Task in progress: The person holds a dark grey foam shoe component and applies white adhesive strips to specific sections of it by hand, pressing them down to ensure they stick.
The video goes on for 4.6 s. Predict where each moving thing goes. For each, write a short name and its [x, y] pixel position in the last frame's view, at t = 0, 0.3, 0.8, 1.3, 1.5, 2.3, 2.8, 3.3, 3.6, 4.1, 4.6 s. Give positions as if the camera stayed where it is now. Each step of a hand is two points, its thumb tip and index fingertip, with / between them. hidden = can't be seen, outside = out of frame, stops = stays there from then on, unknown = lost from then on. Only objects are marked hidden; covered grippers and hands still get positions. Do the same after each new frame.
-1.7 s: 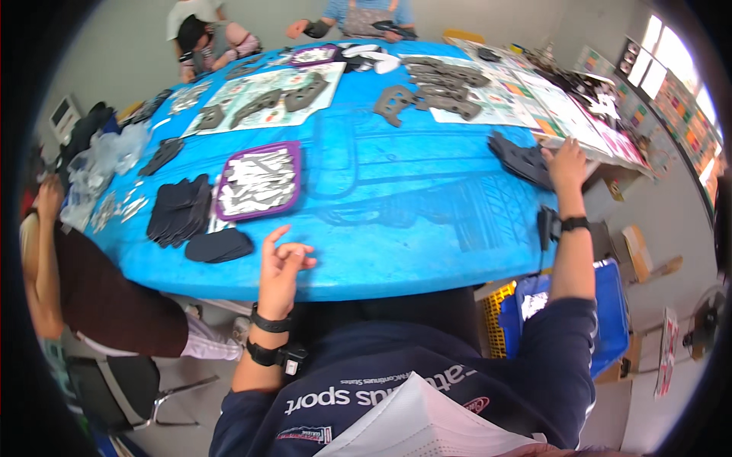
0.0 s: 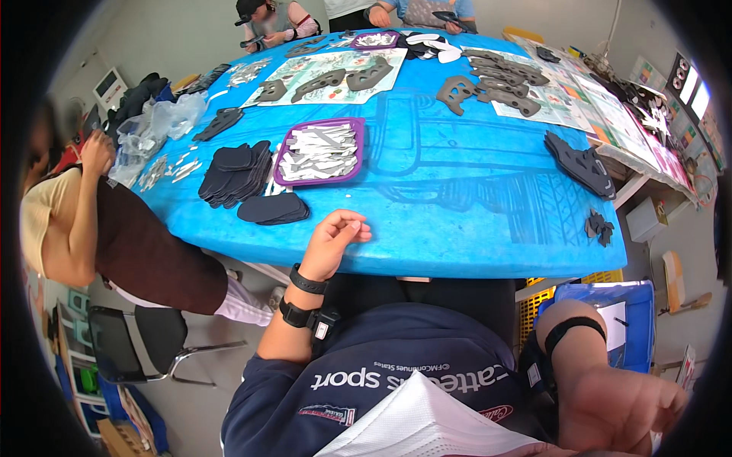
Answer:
grey foam shoe component with cutouts: [457, 91] [457, 91] [457, 87] [442, 137] [468, 168] stops
bunch of grey foam shoe components: [508, 95] [508, 95] [508, 95] [508, 95] [508, 95] [508, 95] [508, 95] [508, 95] [492, 101] [507, 95] [449, 108]
left hand: [356, 224]/[362, 220] [357, 228]/[361, 224] [357, 234]/[361, 234] [355, 240]/[361, 237] [354, 241]/[361, 240] [329, 223]/[348, 219] [328, 229]/[349, 229] [324, 231]/[345, 230] [326, 228]/[347, 228] [328, 228]/[349, 227] [333, 231]/[352, 231]

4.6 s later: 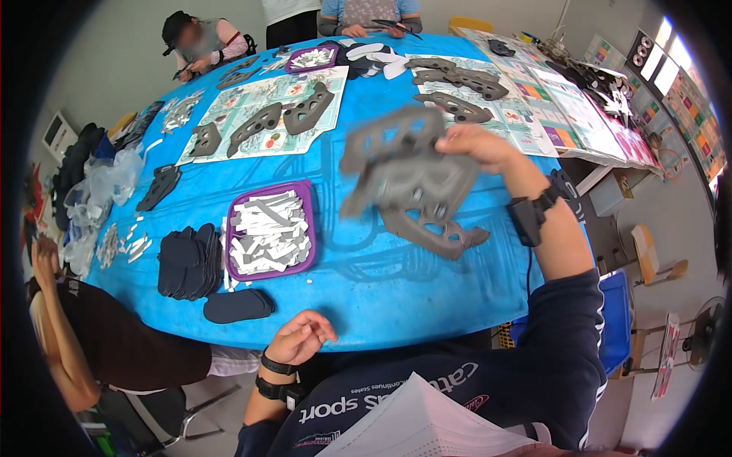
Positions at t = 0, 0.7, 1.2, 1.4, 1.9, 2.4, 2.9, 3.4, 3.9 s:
bunch of grey foam shoe components: [406, 166] [383, 223] [383, 223] [383, 223] [383, 223] [395, 194] [498, 312] stops
dark grey foam shoe component with cutouts: [455, 106] [456, 107] [457, 101] [455, 98] [458, 90] [513, 77] [488, 309] [413, 351] [466, 250]
left hand: [304, 328]/[322, 324] [304, 327]/[322, 322] [335, 331]/[348, 324] [360, 333]/[369, 320] [399, 303]/[407, 281] [411, 251]/[418, 227] [410, 341]/[396, 255] [346, 357]/[348, 343] [315, 295]/[316, 284]
right hand: [438, 140]/[438, 148] [466, 130]/[473, 126] [462, 118]/[464, 119] [463, 114]/[465, 114] [456, 101]/[461, 99] [559, 110]/[557, 100] [514, 326]/[522, 305] [457, 349]/[455, 327] [489, 273]/[494, 259]

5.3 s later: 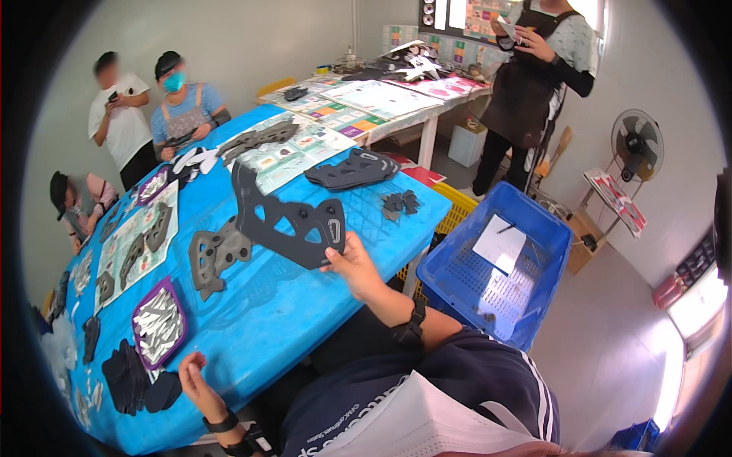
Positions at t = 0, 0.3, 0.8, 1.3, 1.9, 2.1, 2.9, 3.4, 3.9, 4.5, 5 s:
dark grey foam shoe component with cutouts: [286, 225] [230, 248] [229, 258] [236, 256] [261, 251] [278, 230] [279, 232] [298, 218] [295, 219] [280, 234] [277, 235]
small white adhesive strip: hidden hidden hidden hidden hidden hidden hidden hidden [162, 349] [205, 350] [256, 347]
left hand: [190, 362]/[198, 356] [273, 372]/[291, 342] [290, 384]/[289, 372] [239, 371]/[241, 389] [137, 367]/[120, 352] [129, 365]/[114, 352] [152, 362]/[143, 349] [159, 352]/[148, 342] [157, 347]/[156, 345] [134, 348]/[130, 341] [255, 354]/[255, 351]
right hand: [325, 250]/[326, 234] [282, 288]/[285, 268] [277, 296]/[278, 284] [283, 293]/[284, 280] [313, 255]/[311, 243] [319, 245]/[317, 235] [320, 245]/[320, 235] [336, 238]/[337, 224] [335, 237]/[334, 226] [325, 249]/[324, 237] [322, 247]/[319, 236]

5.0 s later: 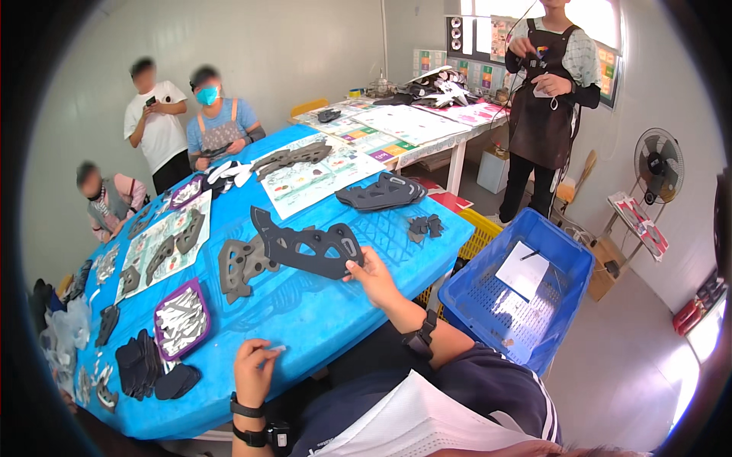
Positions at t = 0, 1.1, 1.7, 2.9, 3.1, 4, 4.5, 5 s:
dark grey foam shoe component with cutouts: [307, 248] [306, 250] [302, 255] [313, 324] [308, 324] [295, 325] [307, 316] [266, 323]
small white adhesive strip: [276, 350] [272, 348] [268, 350] [260, 361] [257, 363] hidden hidden hidden
left hand: [274, 357]/[274, 353] [265, 358]/[270, 352] [256, 354]/[256, 348] [274, 356]/[274, 358] [272, 355]/[273, 355] [262, 361]/[263, 359] [265, 361]/[262, 356] [248, 358]/[244, 353]
right hand: [348, 262]/[347, 253] [348, 264]/[347, 254] [346, 268]/[344, 258] [348, 294]/[343, 283] [347, 287]/[344, 279] [343, 303]/[331, 294] [338, 292]/[331, 284] [316, 313]/[318, 301]

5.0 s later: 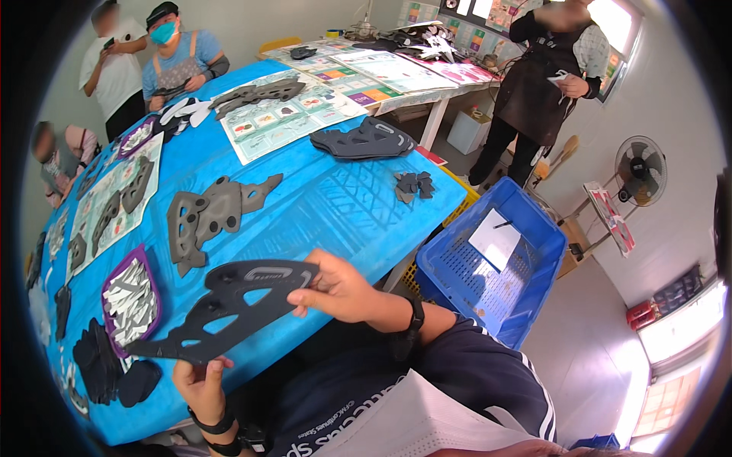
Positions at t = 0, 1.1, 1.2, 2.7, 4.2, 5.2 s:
dark grey foam shoe component with cutouts: [229, 313] [91, 359] [88, 360] [173, 326] [256, 326] [241, 338]
left hand: [212, 359]/[207, 351] [127, 405]/[112, 398] [123, 411]/[109, 404] [168, 386]/[163, 373] [228, 388]/[218, 370] [209, 377]/[209, 371]
right hand: [294, 298]/[296, 281] [328, 308]/[310, 278] [341, 305]/[318, 282] [340, 274]/[323, 254] [293, 290]/[307, 249] [288, 326]/[291, 267]

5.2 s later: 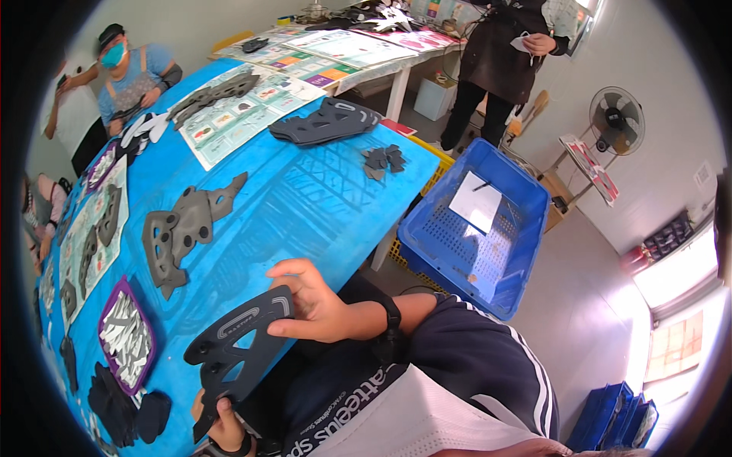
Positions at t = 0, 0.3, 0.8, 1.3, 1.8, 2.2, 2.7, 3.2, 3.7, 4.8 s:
dark grey foam shoe component with cutouts: [234, 352] [234, 357] [188, 349] [188, 349] [186, 349] [184, 350] [188, 351] [224, 353] [225, 336] [198, 308]
left hand: [215, 395]/[214, 389] [213, 400]/[210, 391] [189, 402]/[187, 387] [188, 403]/[184, 388] [189, 404]/[185, 389] [190, 405]/[186, 389] [192, 405]/[189, 390] [212, 405]/[210, 393] [214, 384]/[209, 377] [191, 366]/[196, 362]
right hand: [275, 332]/[266, 272] [275, 335]/[265, 276] [282, 310]/[274, 238] [300, 364]/[253, 275] [281, 317]/[253, 262] [275, 324]/[242, 286] [276, 320]/[247, 264] [276, 337]/[244, 266] [268, 310]/[260, 285] [385, 185]/[450, 147]

